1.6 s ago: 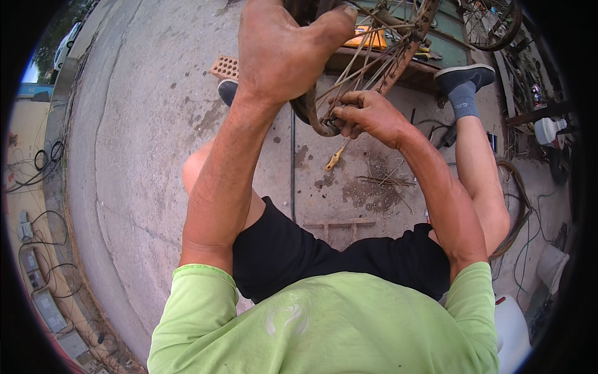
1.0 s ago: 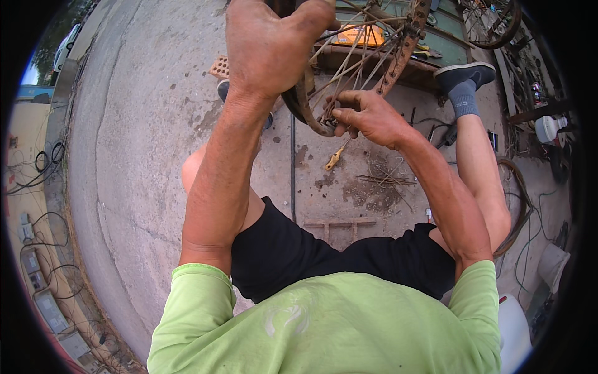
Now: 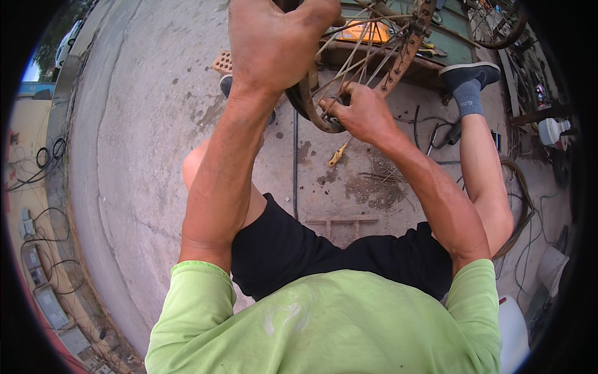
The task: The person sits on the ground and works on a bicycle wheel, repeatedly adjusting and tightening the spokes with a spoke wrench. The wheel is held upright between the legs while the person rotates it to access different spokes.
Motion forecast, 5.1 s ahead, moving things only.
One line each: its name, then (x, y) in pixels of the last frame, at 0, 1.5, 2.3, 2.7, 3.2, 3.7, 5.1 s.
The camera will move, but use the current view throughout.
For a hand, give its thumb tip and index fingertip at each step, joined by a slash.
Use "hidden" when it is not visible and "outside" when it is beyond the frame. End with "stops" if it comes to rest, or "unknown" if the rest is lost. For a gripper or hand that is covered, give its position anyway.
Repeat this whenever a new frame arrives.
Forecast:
rusty spoked bicycle wheel: (360, 45) (368, 44) (366, 46) (359, 44) (361, 42) (372, 41) (372, 41)
small round metal spoke wrench: (335, 107) (338, 108) (336, 109) (358, 108) (378, 126) (347, 112) hidden
left hand: (334, 23)/(314, 2) (339, 23)/outside (338, 21)/outside (329, 19)/outside (330, 20)/outside (351, 30)/(323, 7) (362, 19)/outside
right hand: (322, 104)/(333, 98) (333, 109)/(325, 102) (339, 111)/(337, 102) (353, 118)/(355, 106) (399, 88)/(378, 106) (333, 117)/(336, 122) (340, 117)/(343, 121)

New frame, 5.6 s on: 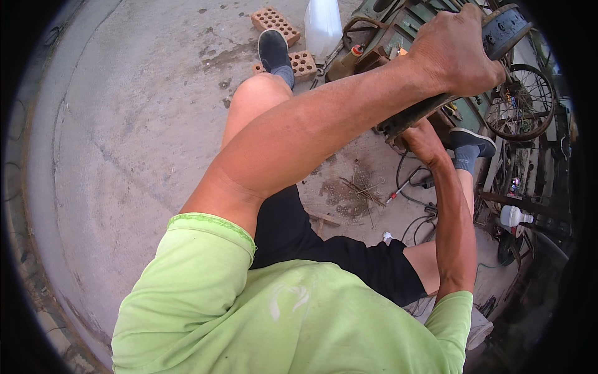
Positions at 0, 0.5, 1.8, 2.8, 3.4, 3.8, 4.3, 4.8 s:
rusty spoked bicycle wheel: (448, 93) (450, 76) (501, 92) (482, 77) (487, 81) (488, 87) (483, 86) (480, 84)
small round metal spoke wrench: hidden hidden (412, 105) (421, 105) (426, 126) (422, 124) (420, 117) (422, 114)
left hand: (484, 75)/(461, 38) (481, 62)/(454, 23) (495, 90)/(490, 60) (480, 66)/(472, 39) (481, 77)/(473, 49) (480, 79)/(476, 52) (471, 86)/(467, 58) (470, 82)/(461, 52)
right hand: (391, 120)/(390, 129) (385, 115)/(385, 124) (408, 106)/(406, 107) (416, 107)/(411, 108) (430, 110)/(421, 113) (428, 126)/(418, 113) (429, 117)/(420, 111) (433, 113)/(427, 108)

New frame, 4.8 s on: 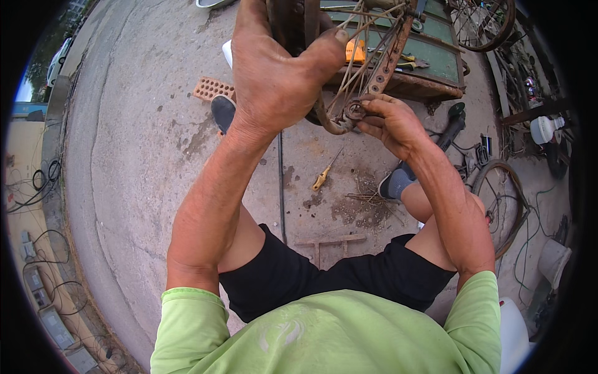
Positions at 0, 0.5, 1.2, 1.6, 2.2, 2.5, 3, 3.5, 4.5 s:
rusty spoked bicycle wheel: (355, 42) (359, 43) (354, 43) (354, 42) (353, 47) (355, 49) (354, 51) (332, 40) (332, 71)
small round metal spoke wrench: (355, 111) (346, 112) (347, 111) (347, 108) (342, 109) (341, 109) (345, 107) (340, 101) (338, 105)
left hand: (333, 58)/(298, 30) (331, 60)/(299, 30) (334, 61)/(302, 28) (333, 56)/(301, 29) (325, 54)/(297, 30) (328, 57)/(299, 29) (321, 52)/(293, 25) (301, 34)/(276, 20) (304, 41)/(284, 26)
right hand: (365, 101)/(358, 98) (353, 108)/(348, 103) (348, 117)/(344, 101) (348, 108)/(343, 99) (351, 109)/(333, 96) (348, 109)/(335, 95) (345, 109)/(332, 97) (348, 103)/(333, 93) (332, 101)/(332, 94)

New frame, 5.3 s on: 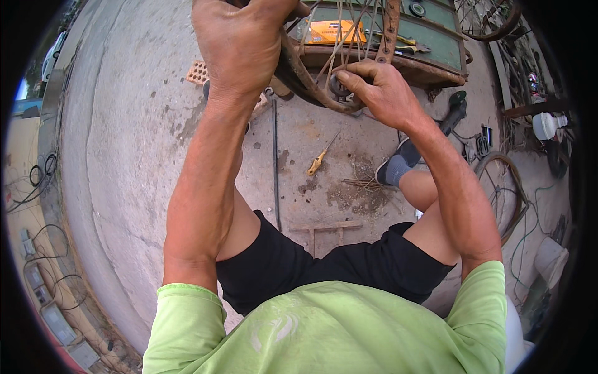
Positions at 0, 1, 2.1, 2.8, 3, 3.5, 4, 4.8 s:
rusty spoked bicycle wheel: (338, 37) (341, 33) (328, 15) (365, 3) (374, 6) (363, 13) (360, 5) (364, 2)
small round metal spoke wrench: (340, 84) (339, 86) (340, 87) hidden hidden hidden (353, 97) (352, 94)
left hand: (295, 8)/outside (302, 8)/outside (292, 0)/outside (333, 45)/(293, 7) (350, 36)/(309, 2) (342, 39)/(306, 10) (355, 22)/outside (354, 12)/outside
right hand: (340, 78)/(342, 75) (335, 85)/(330, 77) (334, 93)/(333, 80) (332, 95)/(335, 92) (345, 95)/(343, 96) (346, 82)/(354, 100) (345, 86)/(358, 100) (357, 100)/(352, 91)

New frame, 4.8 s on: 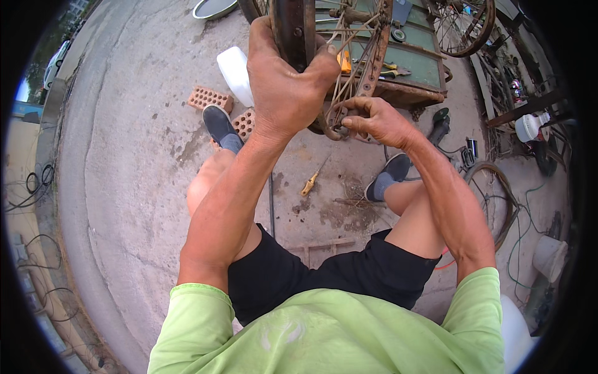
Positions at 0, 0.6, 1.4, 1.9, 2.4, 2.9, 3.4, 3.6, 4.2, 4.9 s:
rusty spoked bicycle wheel: (341, 42) outside outside outside outside outside outside outside outside outside
left hand: (333, 51)/(302, 34) (333, 62)/(306, 41) (327, 61)/(301, 37) (333, 69)/(305, 46) (331, 71)/(303, 44) (328, 65)/(300, 40) (332, 66)/(304, 39) (337, 74)/(308, 46) (327, 69)/(302, 41) (324, 66)/(298, 42)
right hand: (342, 121)/(338, 114) (335, 124)/(326, 118) (336, 121)/(326, 116) (328, 119)/(324, 120) (327, 124)/(333, 122) (336, 131)/(345, 128) (333, 121)/(335, 112) (328, 115)/(335, 108) (330, 117)/(335, 118) (328, 117)/(330, 114)

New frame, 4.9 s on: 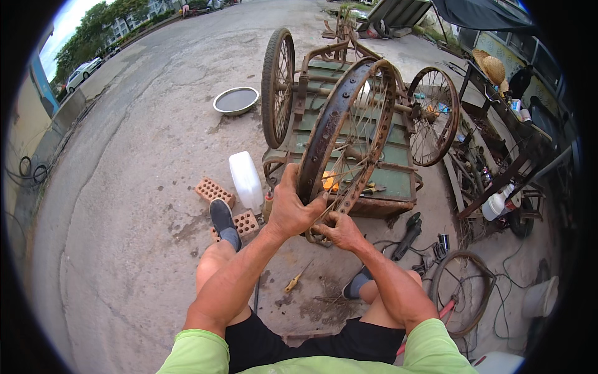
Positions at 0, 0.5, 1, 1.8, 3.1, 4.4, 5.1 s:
rusty spoked bicycle wheel: (349, 147) (343, 145) (335, 163) (329, 175) (340, 184) (336, 173) (331, 168)
left hand: (323, 193)/(309, 175) (325, 196)/(310, 176) (319, 191)/(305, 171) (333, 183)/(320, 162) (328, 199)/(315, 176) (318, 186)/(307, 170) (340, 178)/(320, 160)

